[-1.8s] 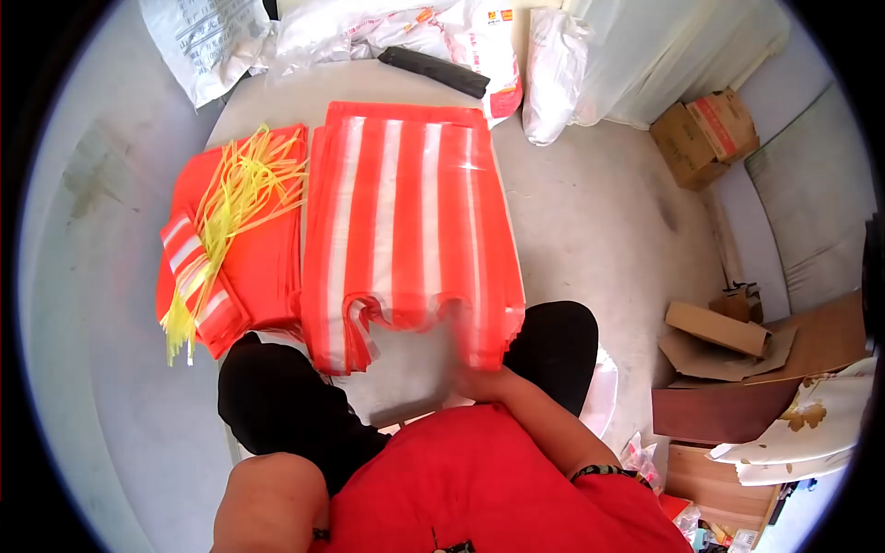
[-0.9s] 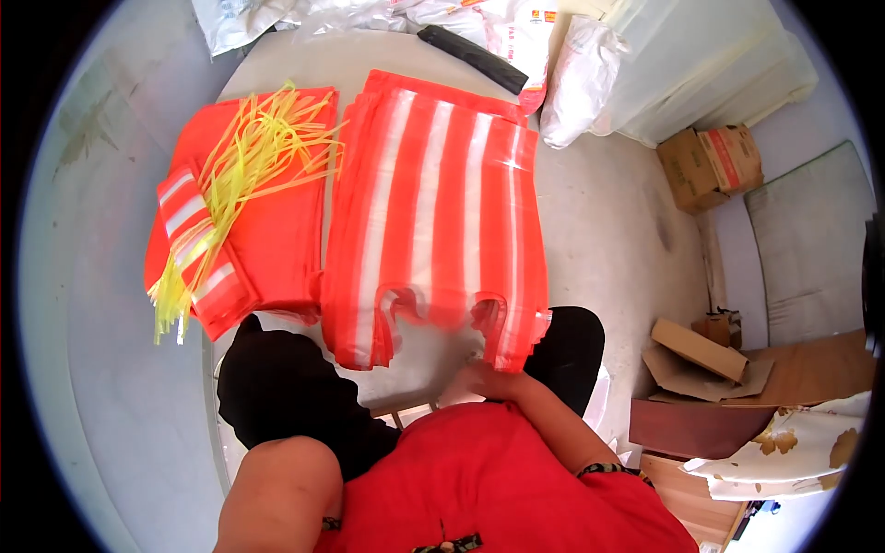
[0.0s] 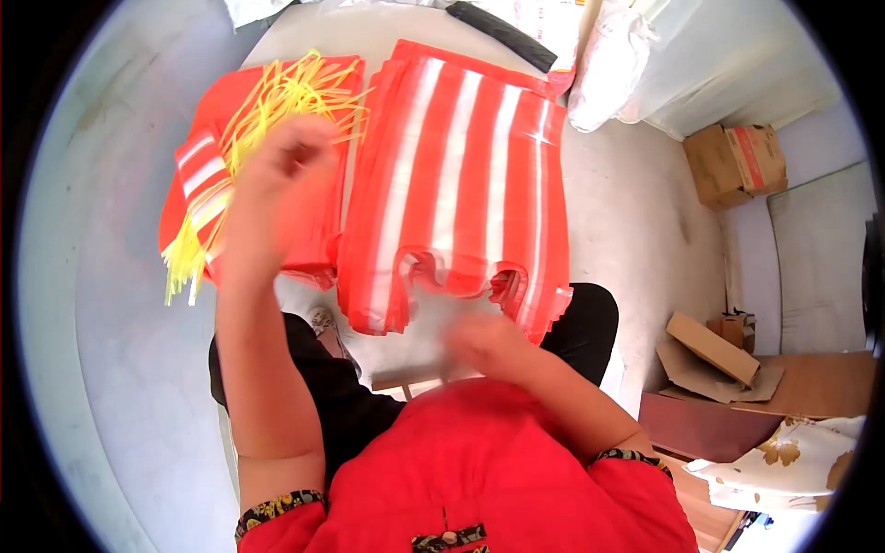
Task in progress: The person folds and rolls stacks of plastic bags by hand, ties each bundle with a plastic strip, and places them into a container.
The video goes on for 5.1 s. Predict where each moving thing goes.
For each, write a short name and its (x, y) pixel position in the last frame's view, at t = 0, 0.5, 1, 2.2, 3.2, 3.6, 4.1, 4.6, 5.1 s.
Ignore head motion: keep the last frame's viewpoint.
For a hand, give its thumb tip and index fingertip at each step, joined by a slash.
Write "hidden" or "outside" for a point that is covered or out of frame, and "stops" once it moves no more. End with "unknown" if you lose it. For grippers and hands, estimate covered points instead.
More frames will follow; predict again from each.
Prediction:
bunch of red-and-white striped plastic bags: (459, 185) (462, 178) (463, 177) stops
left hand: (322, 158)/(330, 138) (375, 232)/(380, 215) (441, 250)/(449, 233) (386, 198)/(364, 172) (369, 223)/(375, 223) (398, 209)/(381, 202) (442, 236)/(460, 219) (438, 247)/(462, 233) (445, 240)/(460, 226)
right hand: (452, 348)/(439, 338) (451, 282)/(446, 247) (478, 260)/(471, 238) (487, 226)/(481, 224) (404, 282)/(393, 257) (486, 229)/(488, 208) (481, 235)/(483, 213) (496, 269)/(484, 253) (523, 229)/(517, 217)

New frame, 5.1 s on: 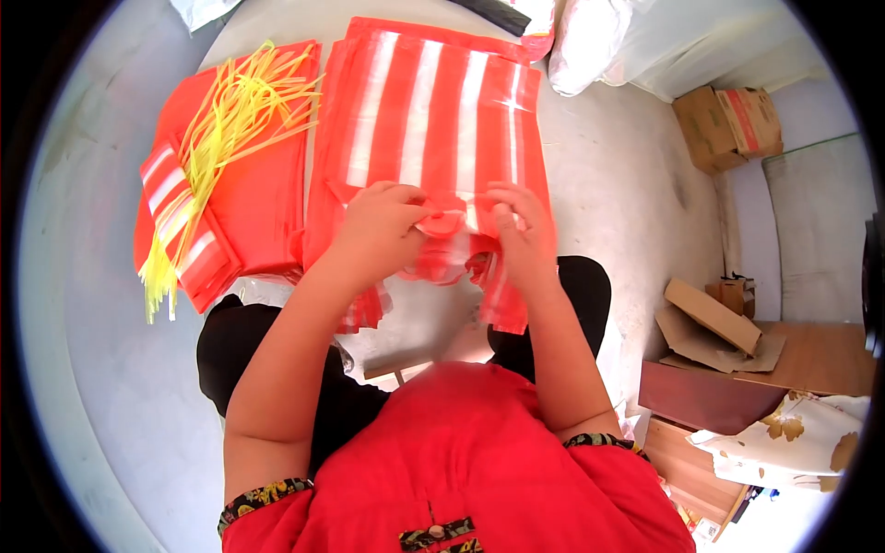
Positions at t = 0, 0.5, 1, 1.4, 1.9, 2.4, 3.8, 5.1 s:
bunch of red-and-white striped plastic bags: (434, 147) (449, 148) (453, 154) (452, 153) (437, 142) (436, 145) (441, 142) (428, 169)
left hand: (409, 227)/(425, 210) (416, 216)/(422, 206) (407, 219)/(423, 208) (406, 245)/(435, 228) (408, 246)/(431, 234) (418, 250)/(439, 236) (426, 217)/(428, 199) (349, 214)/(338, 202)
right hand: (495, 208)/(488, 195) (545, 215)/(555, 193) (528, 251)/(549, 211) (523, 291)/(512, 270) (485, 231)/(463, 212) (461, 207)/(449, 196) (451, 243)/(444, 216) (462, 198)/(465, 193)

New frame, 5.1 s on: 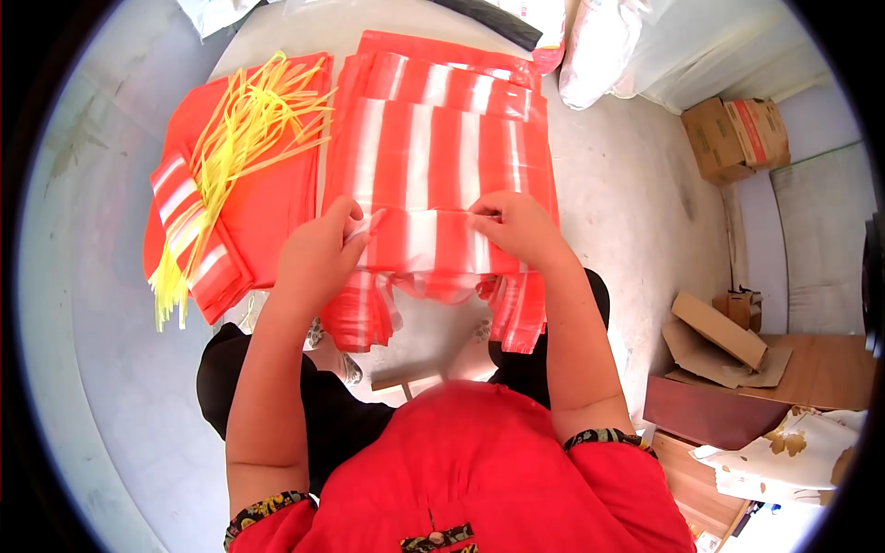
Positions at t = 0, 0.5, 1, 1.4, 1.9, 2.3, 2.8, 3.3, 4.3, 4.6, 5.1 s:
bunch of red-and-white striped plastic bags: (440, 191) (447, 196) (448, 192) (451, 218) (455, 225) (451, 223) (448, 220) (449, 240) (446, 204) (413, 191) (390, 191)
left hand: (361, 235)/(350, 223) (367, 270)/(365, 240) (342, 255)/(369, 223) (346, 237)/(349, 230) (349, 212)/(340, 212) (352, 213)/(343, 196) (383, 261)/(404, 216) (364, 260)/(377, 229) (367, 226)/(367, 210) (345, 258)/(345, 226) (374, 252)/(375, 180)
right hand: (474, 220)/(477, 215) (511, 273)/(504, 243) (533, 257)/(511, 231) (549, 250)/(543, 237) (547, 227)/(543, 208) (539, 231)/(541, 212) (510, 255)/(491, 217) (541, 254)/(524, 233) (534, 203)/(518, 180) (482, 219)/(478, 191) (391, 270)/(381, 249)

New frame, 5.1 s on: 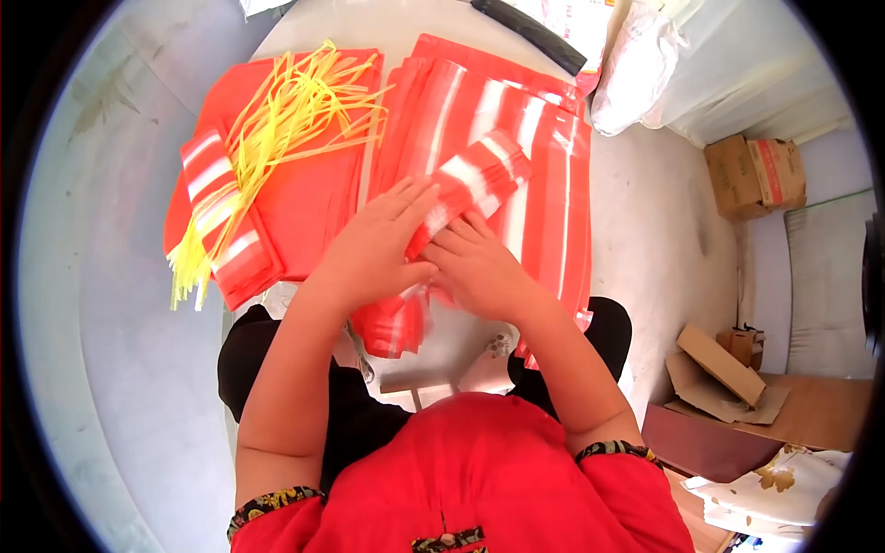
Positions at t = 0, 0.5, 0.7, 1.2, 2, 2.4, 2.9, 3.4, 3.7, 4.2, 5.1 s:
bunch of red-and-white striped plastic bags: (445, 200) (447, 197) (448, 199) (425, 199) (422, 199) (413, 206) (415, 205) (421, 206) (427, 215) (423, 227) (408, 228)
yellow plastic strip: hidden hidden hidden hidden hidden hidden hidden (254, 173) (351, 199) (379, 181) (463, 222)
left hand: (422, 259)/(433, 187) (404, 251)/(435, 205) (409, 257)/(434, 210) (419, 265)/(429, 214) (430, 274)/(428, 215) (352, 215)/(376, 192) (326, 219)/(316, 200) (285, 225)/(266, 200) (334, 202)/(362, 204) (406, 229)/(411, 230) (391, 239)/(377, 211)
right hand: (435, 279)/(428, 256) (505, 188)/(511, 159) (488, 217)/(491, 180) (418, 236)/(417, 180) (445, 181)/(469, 139) (421, 211)/(463, 154) (408, 224)/(447, 165) (417, 217)/(463, 154) (430, 207)/(454, 169) (441, 221)/(424, 211) (556, 211)/(526, 214)

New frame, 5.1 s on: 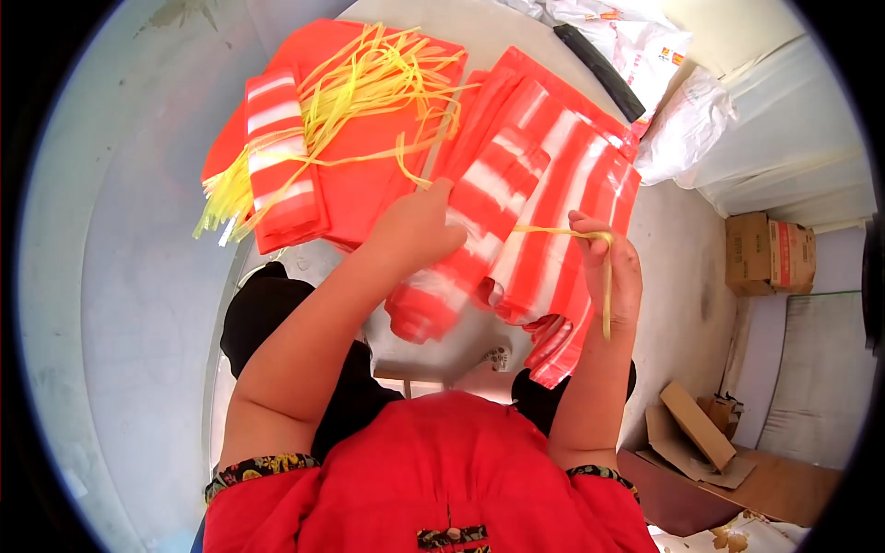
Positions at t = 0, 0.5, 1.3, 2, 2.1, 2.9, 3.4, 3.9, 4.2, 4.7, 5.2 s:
yellow plastic strip: (528, 229) (466, 187) (478, 194) (482, 204) (482, 199) (485, 204) (477, 201) (489, 193) (478, 193) (479, 204) (470, 204)
left hand: (455, 227)/(444, 198) (448, 205)/(434, 176) (449, 196)/(450, 189) (468, 198)/(467, 190) (464, 195)/(466, 191) (430, 185)/(413, 185) (475, 196)/(466, 199) (471, 202)/(474, 192) (469, 194)/(465, 198) (468, 205)/(466, 198) (461, 197)/(457, 198)
right hand: (612, 241)/(587, 237) (459, 211)/(454, 169) (464, 200)/(459, 190) (480, 211)/(481, 209) (488, 203)/(485, 202) (518, 191)/(504, 221) (464, 201)/(470, 202) (476, 199)/(477, 201) (478, 209)/(478, 197) (483, 209)/(480, 197) (480, 219)/(475, 210)

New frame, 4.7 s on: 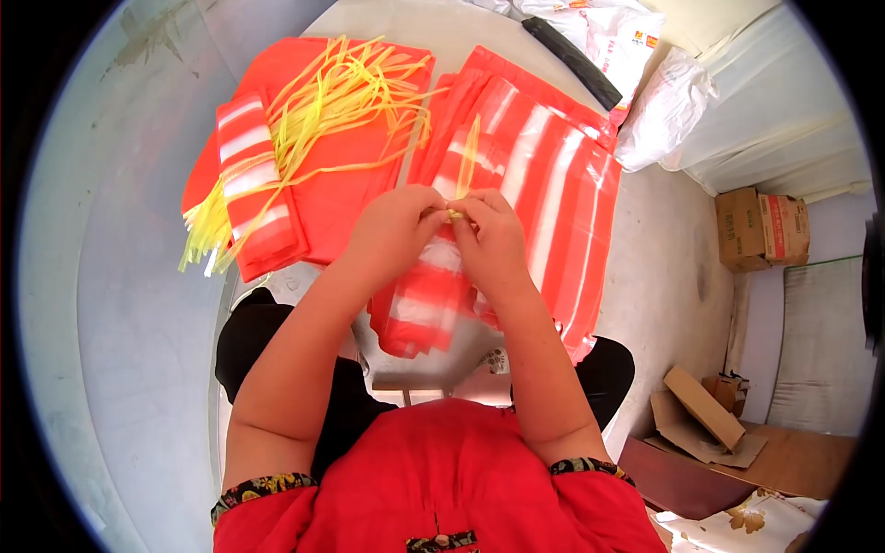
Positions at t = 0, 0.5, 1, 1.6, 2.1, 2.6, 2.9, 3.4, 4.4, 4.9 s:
bunch of red-and-white striped plastic bags: (445, 235) (445, 235) (445, 235) (416, 227) (579, 240) (639, 384) (651, 423) (561, 424) (563, 422) (604, 440)
yellow plastic strip: (454, 213) (444, 214) (449, 221) (422, 196) (572, 223) (639, 364) (658, 411) (561, 423) (562, 423) hidden
left hand: (442, 215)/(439, 208) (434, 208)/(430, 208) (415, 186)/(409, 176) (413, 211)/(416, 198) (506, 224)/(500, 181) (479, 241)/(496, 194) (476, 234)/(494, 193) (473, 230)/(490, 192) (473, 230)/(488, 190) (477, 240)/(490, 193)
right hand: (457, 218)/(454, 206) (456, 229)/(449, 220) (481, 248)/(491, 208) (472, 237)/(504, 187) (559, 298)/(580, 249) (639, 408)/(645, 381) (639, 439)/(655, 427) (548, 444)/(564, 434) (552, 430)/(554, 425) (646, 382)/(637, 370)

